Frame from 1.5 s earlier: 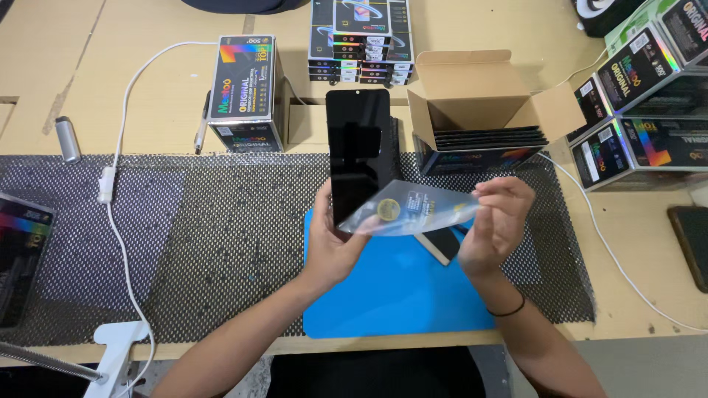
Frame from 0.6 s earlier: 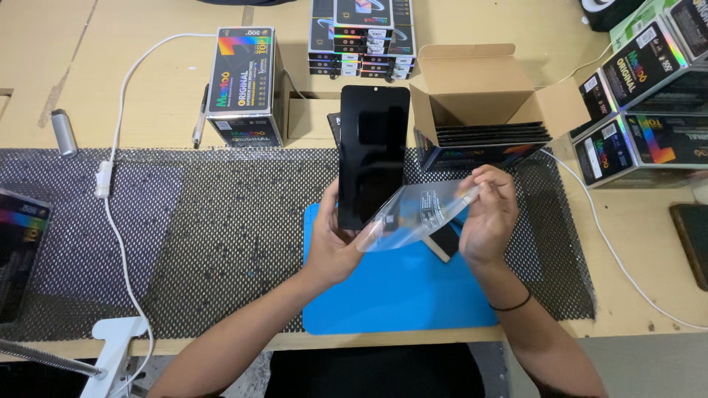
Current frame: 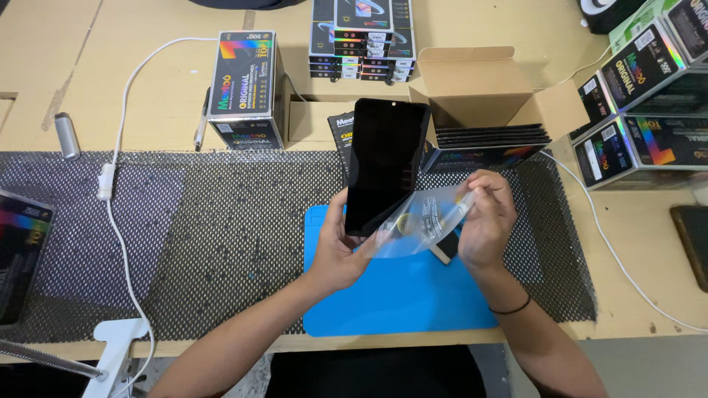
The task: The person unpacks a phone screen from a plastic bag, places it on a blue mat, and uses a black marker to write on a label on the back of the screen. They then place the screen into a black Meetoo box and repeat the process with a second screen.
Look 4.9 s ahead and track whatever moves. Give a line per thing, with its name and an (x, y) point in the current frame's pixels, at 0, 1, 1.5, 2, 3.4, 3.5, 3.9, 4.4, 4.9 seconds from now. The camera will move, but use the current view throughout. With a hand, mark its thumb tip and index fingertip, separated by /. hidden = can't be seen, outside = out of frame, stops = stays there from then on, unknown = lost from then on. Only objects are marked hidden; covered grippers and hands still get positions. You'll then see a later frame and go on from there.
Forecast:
phone screen with flex cable: (384, 166) (384, 169) (375, 166) (367, 155) (371, 156) (370, 158) (368, 147) (377, 153) (368, 150)
clear printed protective film: (420, 221) (411, 224) (385, 212) (357, 263) (400, 217) (389, 220) (355, 258) (358, 269) (377, 246)
left hand: (383, 234)/(364, 184) (382, 234)/(365, 188) (372, 218)/(356, 174) (375, 217)/(353, 170) (368, 218)/(344, 166) (369, 217)/(348, 166) (370, 217)/(345, 164) (372, 226)/(352, 173) (370, 223)/(343, 166)
right hand: (479, 188)/(474, 187) (466, 197)/(458, 199) (406, 257)/(405, 254) (349, 328)/(341, 328) (444, 234)/(446, 229) (395, 272)/(402, 269) (352, 319)/(346, 318) (350, 329)/(343, 327) (402, 290)/(407, 292)

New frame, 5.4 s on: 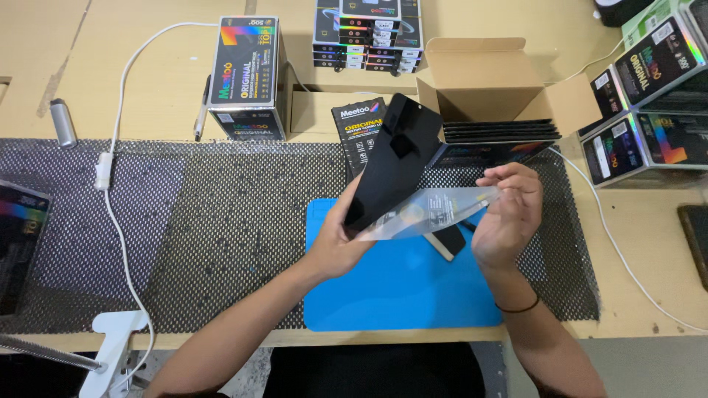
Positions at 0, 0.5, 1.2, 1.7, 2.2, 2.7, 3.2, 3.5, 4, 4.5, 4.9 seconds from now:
phone screen with flex cable: (393, 166) (413, 191) (427, 175) (419, 180) (415, 191) (409, 184) (409, 217) (410, 219) (415, 220) (407, 232) (401, 237)
clear printed protective film: (426, 212) (426, 210) (436, 220) (416, 234) (405, 247) (408, 232) (418, 207) (422, 203) (420, 200) (409, 208) (403, 211)
left hand: (383, 223)/(373, 164) (383, 243)/(401, 217) (377, 224)/(369, 157) (364, 221)/(364, 154) (350, 230)/(363, 158) (362, 234)/(367, 156) (370, 215)/(394, 183) (363, 212)/(390, 184) (366, 211)/(390, 201) (358, 199)/(380, 212) (354, 192)/(374, 218)
right hand: (512, 187)/(503, 189) (503, 178)/(494, 177) (525, 213)/(519, 207) (498, 228)/(503, 219) (468, 269)/(495, 245) (485, 233)/(489, 224) (482, 182)/(478, 191) (484, 182)/(480, 195) (484, 179)/(479, 188) (480, 193)/(476, 204) (473, 203)/(470, 209)

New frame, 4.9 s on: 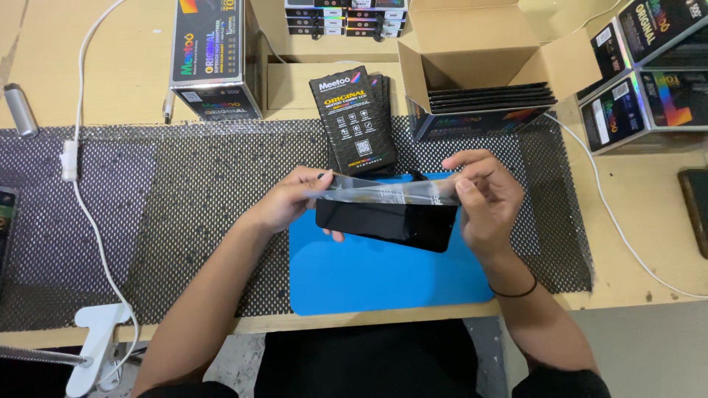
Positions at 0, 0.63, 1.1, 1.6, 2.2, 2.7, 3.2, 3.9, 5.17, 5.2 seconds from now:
phone screen with flex cable: (386, 219) (385, 215) (386, 211) (395, 189) (383, 158) (377, 144) (394, 149) (395, 154) (395, 186) (392, 190)
clear printed protective film: (387, 191) (388, 187) (392, 188) (400, 177) (397, 160) (377, 144) (393, 149) (395, 154) (395, 186) (392, 190)
left hand: (334, 173)/(357, 199) (333, 173)/(354, 204) (334, 175)/(362, 191) (344, 176)/(369, 183) (340, 160)/(358, 155) (319, 156)/(347, 147) (340, 176)/(361, 145) (340, 185)/(360, 158) (372, 208)/(368, 190) (367, 197)/(366, 189)
right hand: (461, 179)/(459, 185) (459, 174)/(455, 183) (461, 173)/(458, 182) (469, 162)/(469, 171) (469, 156)/(473, 167) (469, 141)/(472, 151) (365, 218)/(354, 199) (440, 154)/(436, 128) (417, 178)/(408, 158) (413, 181)/(405, 164)

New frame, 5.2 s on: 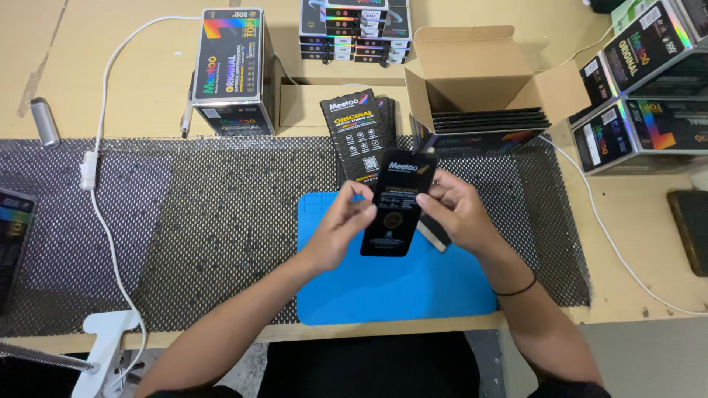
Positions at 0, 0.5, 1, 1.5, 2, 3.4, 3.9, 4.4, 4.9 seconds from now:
phone screen with flex cable: (397, 203) (371, 247) (374, 268) stops
clear printed protective film: (397, 203) (371, 247) (374, 268) stops
black squeegee with felt edge: (434, 232) (434, 232) (434, 232) (410, 239) (383, 301) (384, 306) (376, 301) (374, 308) (372, 315)
left hand: (374, 210)/(373, 202) (362, 201)/(367, 192) (367, 225)/(364, 217) (381, 225)/(377, 219) (382, 223)/(377, 221) (379, 222)/(373, 221) (379, 223)/(376, 217) (392, 223)/(378, 216) (391, 221)/(382, 213)
right hand: (417, 196)/(409, 180) (389, 236)/(391, 208) (424, 244)/(442, 216) (431, 256)/(426, 245) (408, 315)/(393, 304) (405, 325)/(392, 311) (397, 322)/(380, 316) (399, 332)/(382, 324) (395, 335)/(381, 327)

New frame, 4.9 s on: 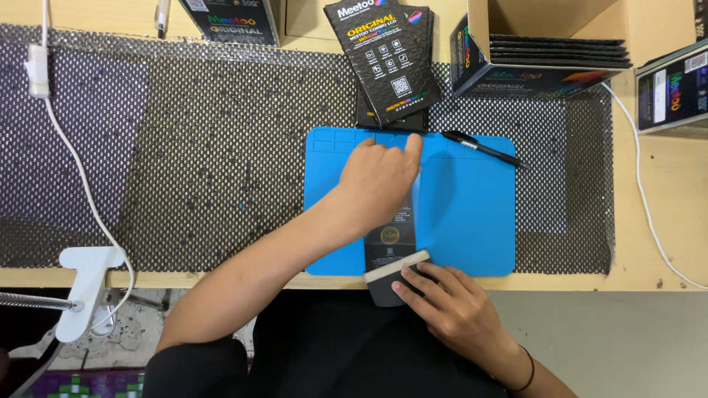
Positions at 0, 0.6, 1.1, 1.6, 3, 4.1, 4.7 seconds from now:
phone screen with flex cable: (389, 224) (389, 224) (389, 223) (392, 225) (405, 209) (471, 86) (469, 80)
black squeegee with felt edge: (396, 279) (388, 255) (397, 172) (454, 182) (561, 193) stops
left hand: (416, 168)/(407, 158) (414, 152)/(410, 132) (394, 129)/(386, 126) (400, 184)/(379, 153) (390, 137)/(393, 130) (444, 186)/(447, 156) (423, 170)/(440, 171)
right hand: (411, 294)/(397, 285) (406, 263)/(391, 257) (409, 175)/(395, 172) (466, 160)/(455, 169) (402, 218)/(394, 219) (456, 153)/(468, 120) (461, 149)/(465, 113)

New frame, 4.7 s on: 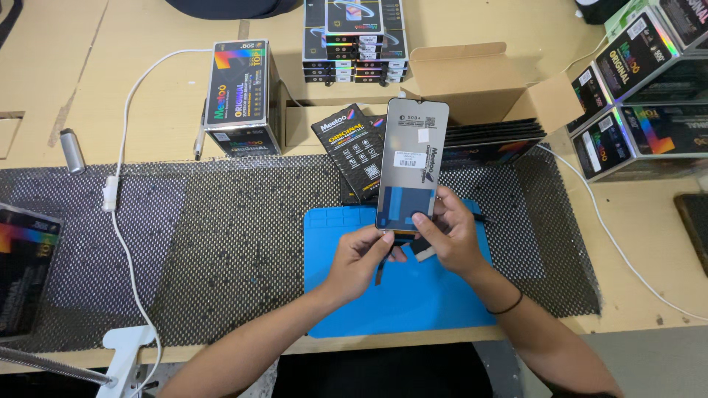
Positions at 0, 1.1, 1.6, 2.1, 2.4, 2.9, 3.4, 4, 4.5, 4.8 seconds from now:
phone screen with flex cable: (410, 166) (407, 169) (462, 136) (473, 130) (455, 138) (439, 147) (424, 156) (393, 182) (363, 230) (380, 245)
black marker pen: (477, 217) (477, 217) (477, 217) (477, 217) (477, 217) (477, 217) (477, 217) (477, 217) (477, 217) (447, 210)
left hand: (390, 234)/(406, 235) (400, 242)/(404, 234) (407, 258)/(413, 220) (419, 279)/(428, 275) (423, 296)/(423, 290) (420, 293)/(417, 288) (382, 273)/(391, 260) (359, 212)/(346, 192) (352, 197)/(341, 189) (368, 218)/(357, 199)
right hand: (414, 215)/(414, 188) (410, 221)/(413, 193) (458, 190)/(461, 168) (471, 175)/(475, 153) (455, 183)/(457, 163) (440, 191)/(440, 172) (427, 201)/(427, 180) (401, 230)/(405, 208) (402, 251)/(390, 238) (462, 222)/(460, 201)

